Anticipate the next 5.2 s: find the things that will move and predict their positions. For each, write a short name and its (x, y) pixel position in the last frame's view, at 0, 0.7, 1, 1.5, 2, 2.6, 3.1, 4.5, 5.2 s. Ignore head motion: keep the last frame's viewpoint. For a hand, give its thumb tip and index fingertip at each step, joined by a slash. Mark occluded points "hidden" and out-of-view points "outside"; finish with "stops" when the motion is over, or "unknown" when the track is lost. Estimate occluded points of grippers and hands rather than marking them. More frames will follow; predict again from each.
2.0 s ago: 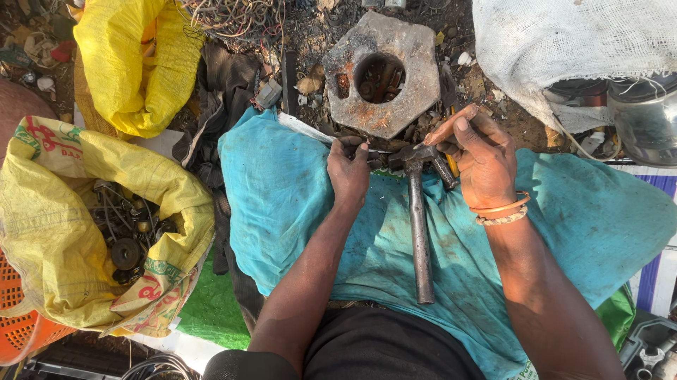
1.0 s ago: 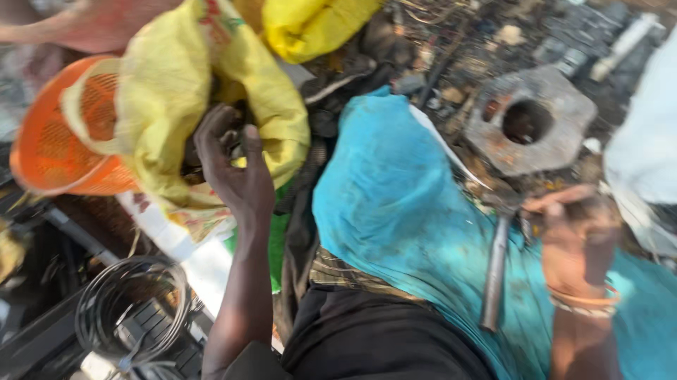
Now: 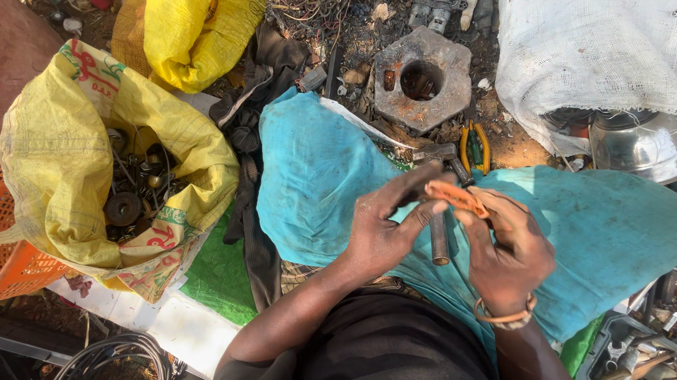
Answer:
flattened copper coil: (457, 197) (411, 144) (413, 150) (414, 147) (394, 137) (396, 136) (392, 136) (383, 115) (378, 130)
screwdriver with yellow shaft and green handle: (475, 146) (475, 146) (475, 146) (475, 146) (475, 146) (475, 146) (475, 146) (475, 146) (484, 124)
yellow-handled pliers: (473, 132) (473, 132) (473, 132) (473, 132) (473, 132) (473, 132) (473, 132) (473, 132) (529, 142)
left hand: (440, 204)/(431, 161) (332, 173)/(325, 156) (346, 172)/(339, 155) (355, 173)/(350, 157) (377, 133)/(375, 117) (375, 126)/(374, 120) (377, 125)/(372, 118) (375, 99)/(394, 107) (369, 114)/(385, 120)
right hand: (460, 204)/(483, 189) (424, 144)/(425, 148) (420, 156)/(424, 154) (415, 159)/(422, 151) (408, 144)/(416, 139) (415, 143)/(415, 146) (413, 145)/(413, 146) (470, 151)/(483, 131) (484, 137)/(490, 124)

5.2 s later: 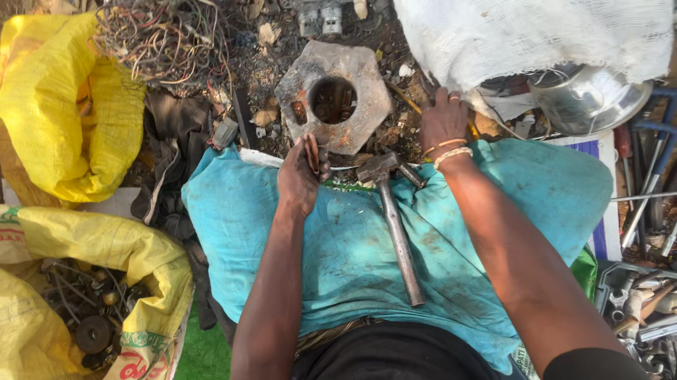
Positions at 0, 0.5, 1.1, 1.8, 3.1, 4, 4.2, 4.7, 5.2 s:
flattened copper coil: (312, 153) (305, 148) (289, 135) (289, 135) (316, 115) (318, 122) (323, 117) (328, 120) (337, 137)
screwdriver with yellow shaft and green handle: (417, 108) (411, 85) (337, 190) (323, 189) (337, 179) (376, 179) (373, 164) (450, 128) (431, 137)
yellow-handled pliers: (465, 118) (448, 111) stops
left hand: (297, 140)/(316, 140) (285, 137)/(303, 134) (268, 131)/(298, 128) (268, 127)/(295, 135) (316, 129)/(328, 112) (323, 135)/(329, 113) (322, 126)/(331, 120) (321, 127)/(335, 123) (334, 142)/(330, 133)
right hand: (425, 116)/(426, 101) (406, 112)/(418, 96) (363, 210)/(361, 195) (338, 208)/(336, 196) (359, 207)/(363, 175) (401, 209)/(405, 182) (398, 197)/(405, 177) (472, 145)/(474, 133) (449, 159)/(456, 141)

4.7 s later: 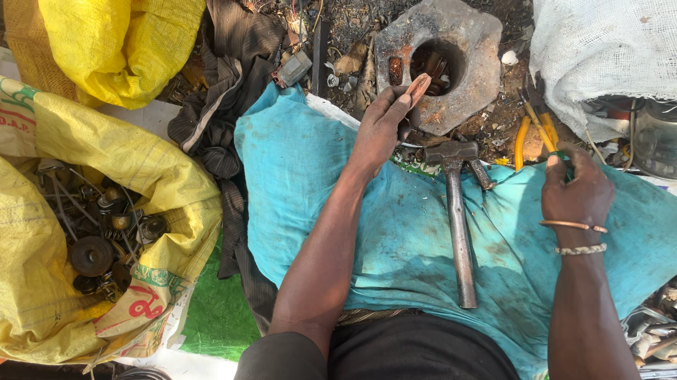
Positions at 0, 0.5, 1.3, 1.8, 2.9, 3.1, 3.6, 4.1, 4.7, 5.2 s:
flattened copper coil: (417, 90) (422, 110) (422, 104) stops
screwdriver with yellow shaft and green handle: (543, 135) (523, 139) (509, 140) stops
metal-handled hammer: (458, 218) (458, 218) (466, 213) (465, 213) (472, 214) (578, 220) (586, 178) (672, 265) (593, 183) (465, 210)
flat steel chisel: (319, 58) (319, 58) (327, 36) (326, 29) (486, 84) (490, 86) (496, 85) (500, 90) (487, 92) (403, 39)
left hand: (408, 96)/(419, 95) (416, 116)/(413, 105) (336, 34)/(324, 36) (331, 42)/(310, 32) (485, 100)/(483, 66) (489, 105)/(494, 66) (492, 101)/(494, 80) (491, 100)/(496, 84) (481, 107)/(478, 89) (412, 45)/(402, 12)
right hand: (554, 159)/(560, 147) (527, 168)/(543, 151) (445, 262)/(464, 211) (451, 259)/(465, 212) (468, 221)/(463, 219) (548, 248)/(567, 228) (563, 224)/(564, 212) (646, 207)/(649, 199) (564, 221)/(578, 223) (452, 217)/(448, 219)

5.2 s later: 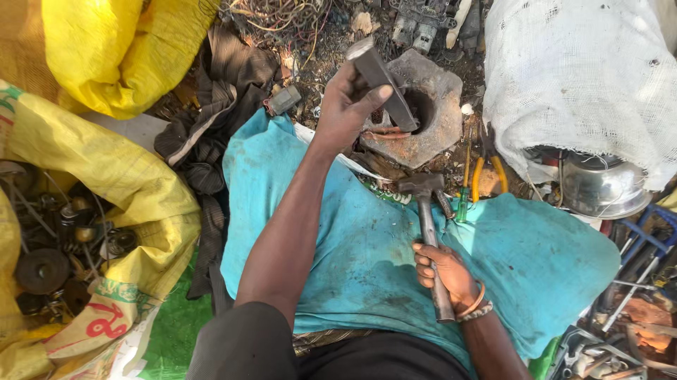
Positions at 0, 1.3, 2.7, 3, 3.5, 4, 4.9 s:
flattened copper coil: (389, 133) (443, 156) (395, 133) (400, 136) (400, 132) (409, 148) (454, 199)
screwdriver with yellow shaft and green handle: (467, 174) hidden (456, 187) (440, 193) (429, 192) (461, 207) (486, 160)
metal-handled hammer: (431, 237) (418, 246) stops
flat steel chisel: (383, 87) (315, 73) stops
left hand: (390, 92)/(382, 66) (435, 162)/(427, 157) (384, 121)/(408, 127) (386, 114)/(416, 131) (389, 118)/(412, 136) (401, 124)/(418, 152) (459, 174)/(450, 195)
right hand: (418, 245)/(415, 247) (439, 174)/(448, 165) (465, 219)/(472, 195) (447, 223)/(457, 199) (434, 219)/(442, 197) (465, 239)/(477, 214) (463, 201)/(480, 191)

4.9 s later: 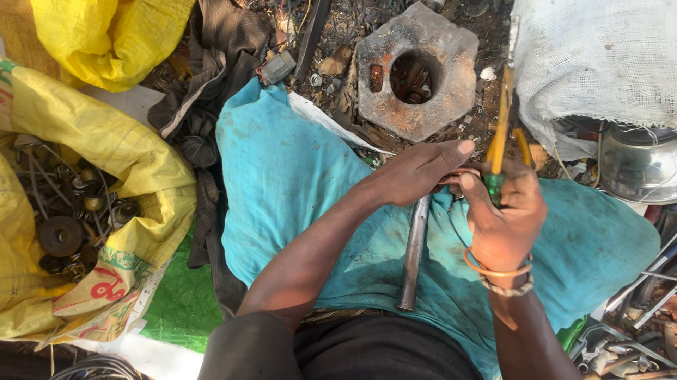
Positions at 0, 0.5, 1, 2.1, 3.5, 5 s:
flattened copper coil: (459, 176) (441, 133) (429, 116) (411, 103) (396, 101) (403, 106)
screwdriver with yellow shaft and green handle: (500, 132) (505, 156) (462, 197) (432, 190) (423, 183) (416, 186)
left hand: (464, 148)/(458, 172) (433, 106)/(456, 150) (411, 100)/(438, 129) (385, 94)/(427, 103) (377, 97)/(407, 90) (386, 101)/(415, 108)
right hand: (467, 179)/(489, 168) (509, 200)/(518, 181) (469, 237)/(484, 217) (453, 227)/(437, 208) (423, 215)/(435, 191) (436, 213)/(408, 199)

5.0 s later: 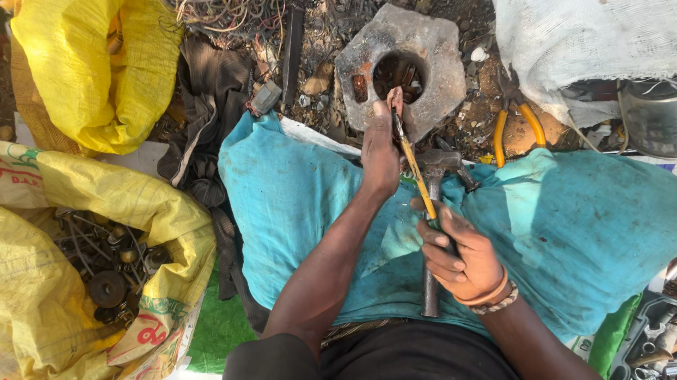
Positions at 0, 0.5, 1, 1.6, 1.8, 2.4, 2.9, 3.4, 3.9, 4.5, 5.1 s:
flattened copper coil: (396, 106) (386, 99) (373, 114) (376, 110) (374, 109) (378, 108) (385, 106) (373, 105) (377, 104) (381, 103) (362, 94)
screwdriver with yellow shaft and green handle: (421, 186) (422, 180) (413, 183) (418, 184) (415, 184) (413, 189) (421, 179) (421, 180) (415, 174) (415, 188) (409, 181)
left hand: (377, 105)/(409, 104) (381, 106)/(388, 92) (355, 101)/(387, 121) (352, 100)/(385, 121) (350, 100)/(381, 120) (355, 88)/(386, 119) (366, 94)/(397, 115) (353, 80)/(383, 116) (342, 92)/(376, 113) (370, 79)/(388, 121) (347, 80)/(375, 106)
right hand: (446, 210)/(416, 200) (425, 208)/(434, 180) (438, 199)/(405, 199) (433, 212)/(415, 207) (417, 207)/(425, 185) (430, 211)/(406, 202) (420, 198)/(425, 174) (442, 206)/(416, 203) (422, 201)/(423, 172) (423, 213)/(412, 193) (410, 202)/(410, 186)

